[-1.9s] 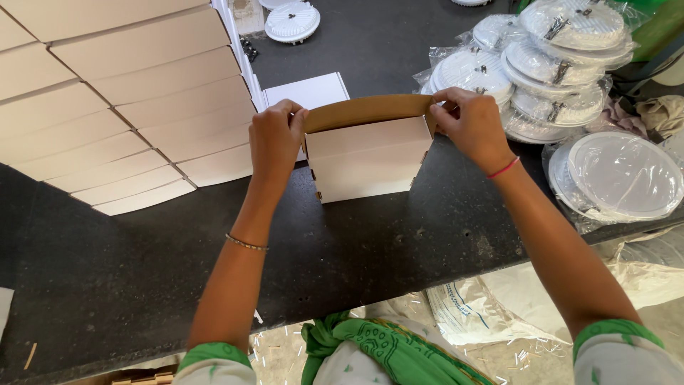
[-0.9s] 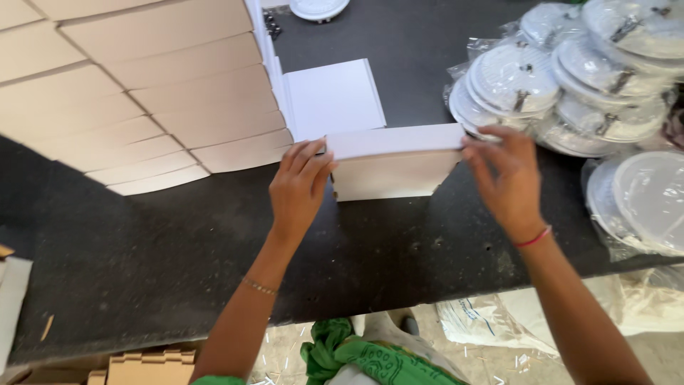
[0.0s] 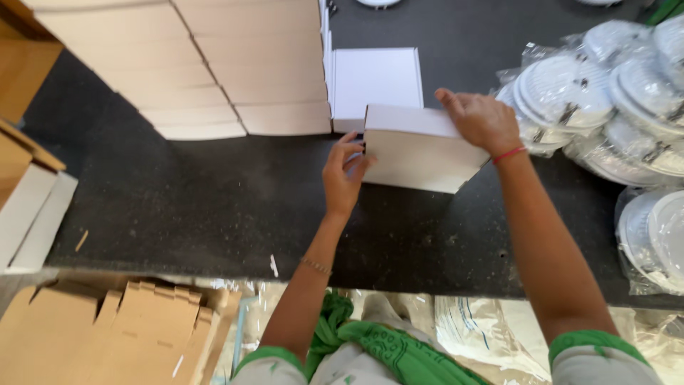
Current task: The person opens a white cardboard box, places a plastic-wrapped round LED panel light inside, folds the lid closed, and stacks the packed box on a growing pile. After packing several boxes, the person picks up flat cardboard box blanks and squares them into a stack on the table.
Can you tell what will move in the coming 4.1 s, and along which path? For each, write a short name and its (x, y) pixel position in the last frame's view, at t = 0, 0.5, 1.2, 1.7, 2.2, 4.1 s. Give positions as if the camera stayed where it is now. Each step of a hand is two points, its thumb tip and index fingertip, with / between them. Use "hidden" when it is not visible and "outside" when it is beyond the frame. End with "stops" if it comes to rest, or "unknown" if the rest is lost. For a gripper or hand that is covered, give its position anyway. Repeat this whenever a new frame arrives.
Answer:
white cardboard box: (420, 150) (426, 158) (425, 167) (435, 164) (440, 220) (374, 67)
plastic-wrapped round LED panel light: (669, 235) (669, 235) (669, 235) (669, 235) (669, 235) outside
left hand: (370, 154)/(358, 148) (275, 298)/(265, 302) (346, 211)/(338, 206) (347, 185)/(348, 185) (356, 229)/(364, 231) (259, 228)/(243, 223)
right hand: (442, 93)/(450, 105) (441, 100)/(449, 109) (441, 96)/(451, 107) (439, 96)/(445, 107) (496, 233)/(469, 235) (630, 263)/(678, 247)

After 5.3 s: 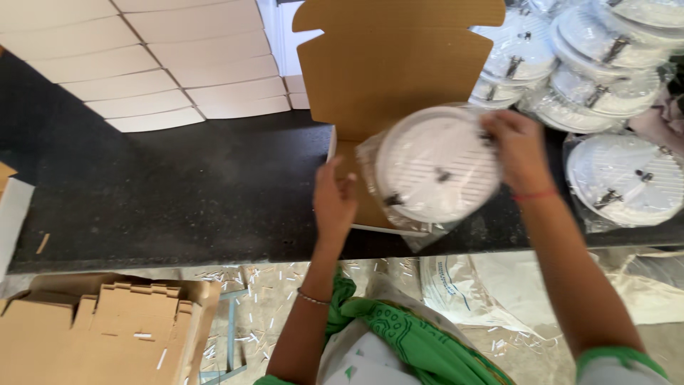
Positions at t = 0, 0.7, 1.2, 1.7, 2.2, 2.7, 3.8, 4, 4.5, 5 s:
white cardboard box: (385, 128) (375, 126) (367, 142) (367, 179) (367, 130) (365, 106) (349, 80) (347, 76) (358, 150) (358, 178)
plastic-wrapped round LED panel light: (438, 166) (370, 179) (370, 179) hidden hidden hidden hidden hidden hidden hidden
left hand: (354, 178)/(343, 161) (316, 87)/(297, 69) (322, 139)/(325, 106) (325, 242)/(329, 199) (316, 140)/(293, 91) (311, 65)/(310, 69) (317, 77)/(312, 69) (321, 102)/(311, 93) (306, 174)/(296, 163) (307, 171)/(314, 176)
right hand: (493, 122)/(487, 123) (459, 84)/(491, 62) (447, 146)/(455, 112) (414, 251)/(418, 211) (448, 143)/(470, 111) (462, 82)/(461, 78) (447, 89)/(449, 73) (438, 107)/(441, 101) (455, 161)/(423, 172) (434, 192)/(425, 183)

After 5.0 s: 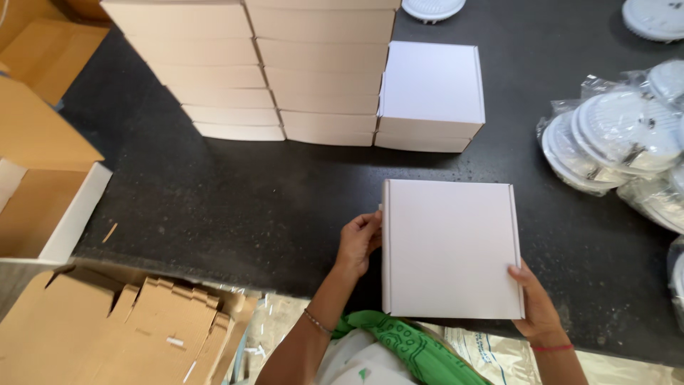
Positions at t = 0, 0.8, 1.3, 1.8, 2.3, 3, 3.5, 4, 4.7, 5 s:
white cardboard box: (451, 248) (439, 65) (440, 61) (444, 74) stops
white cardboard box: (43, 192) (43, 192) (74, 176) (273, 197) (432, 214) (506, 214) (492, 206) (502, 260) (482, 261) (517, 195)
plastic-wrapped round LED panel light: outside outside outside outside outside (502, 266) (494, 273) (494, 273) hidden hidden
left hand: (377, 214)/(381, 219) (177, 301)/(165, 310) (108, 225)/(48, 225) unknown
right hand: (512, 267)/(498, 252) (492, 70)/(482, 76) (494, 71)/(481, 87) (642, 278)/outside (682, 326)/outside (485, 314)/(482, 286) (580, 167)/(598, 152) (588, 271)/(572, 243) (520, 330)/(532, 282) (593, 213)/(612, 184)

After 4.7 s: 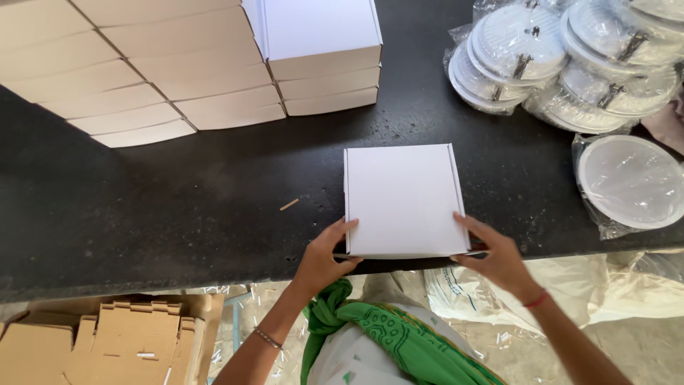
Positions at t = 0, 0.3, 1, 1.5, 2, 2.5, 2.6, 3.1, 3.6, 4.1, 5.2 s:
white cardboard box: (404, 201) (410, 129) (406, 118) (401, 120) (402, 121) (395, 141) (408, 174) (401, 202) (405, 64) outside (312, 12)
left hand: (360, 255)/(353, 213) (349, 129)/(321, 93) (344, 57)/(343, 55) (349, 104)/(342, 93) (343, 91)/(345, 80) (340, 145)/(336, 145) (329, 180)/(335, 180) (336, 190)/(341, 194) (296, 219)/(295, 204) (235, 364)/(239, 345) (112, 177)/(108, 174)
right hand: (454, 255)/(456, 209) (486, 129)/(500, 97) (494, 75)/(495, 58) (484, 103)/(488, 97) (338, 143)/(337, 126) (490, 186)/(458, 196) (502, 180)/(468, 182) (459, 213)/(450, 204) (476, 86)/(461, 83) outside (271, 142)/(270, 134)

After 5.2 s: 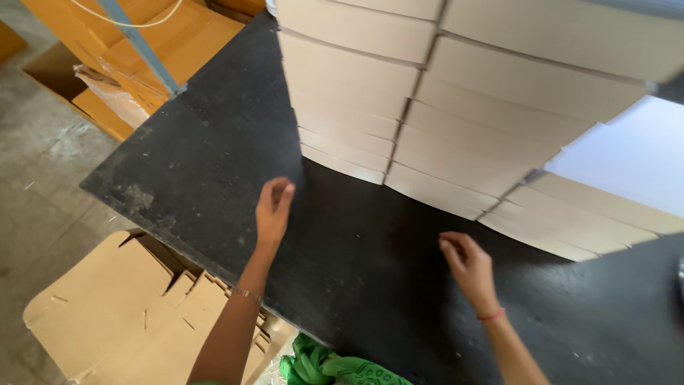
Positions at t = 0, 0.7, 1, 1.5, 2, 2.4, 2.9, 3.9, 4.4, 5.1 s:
tall stack of white boxes: (353, 86) (359, 61) (371, 60) (345, 79) (187, 94) (122, 93) (122, 87) (121, 127) stops
tall stack of white boxes: (502, 112) (502, 112) (502, 112) hidden hidden hidden hidden (487, 117) (469, 106) (425, 117)
left hand: (293, 189)/(288, 181) (296, 113)/(300, 110) (289, 102)/(307, 115) (269, 137)/(278, 143) (135, 173)/(155, 175) (53, 147)/(102, 155) (46, 150)/(85, 156) (386, 187)/(377, 170) (369, 144)/(375, 147) (323, 161)/(340, 177)
right hand: (446, 241)/(447, 231) (358, 192)/(376, 175) (360, 180)/(385, 167) (359, 198)/(366, 189) (243, 227)/(252, 211) (177, 206)/(188, 192) (173, 210)/(186, 192) (449, 235)/(480, 222) (444, 233)/(459, 215) (419, 250)/(425, 225)

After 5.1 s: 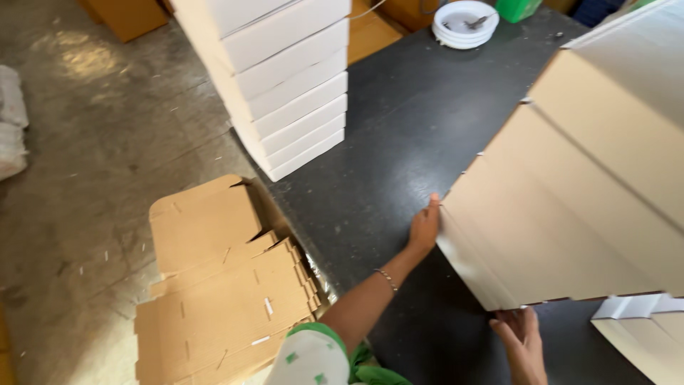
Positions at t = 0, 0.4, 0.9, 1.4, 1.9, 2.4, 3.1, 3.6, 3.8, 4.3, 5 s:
tall stack of white boxes: (572, 192) (446, 159) (368, 120) (368, 112) (302, 134) stops
pair of white boxes: hidden hidden hidden hidden (327, 48) (326, 46) outside outside outside outside outside
left hand: (434, 191)/(440, 211) (322, 193)/(334, 199) (284, 171)/(283, 174) (286, 176)/(280, 170) (259, 141)/(229, 104) (291, 131)/(222, 69) outside outside outside outside outside
right hand: (497, 321)/(511, 298) (404, 296)/(413, 271) (343, 262)/(354, 234) (338, 260)/(353, 231) (506, 84)/(476, 74) (521, 15)/outside outside outside outside outside outside

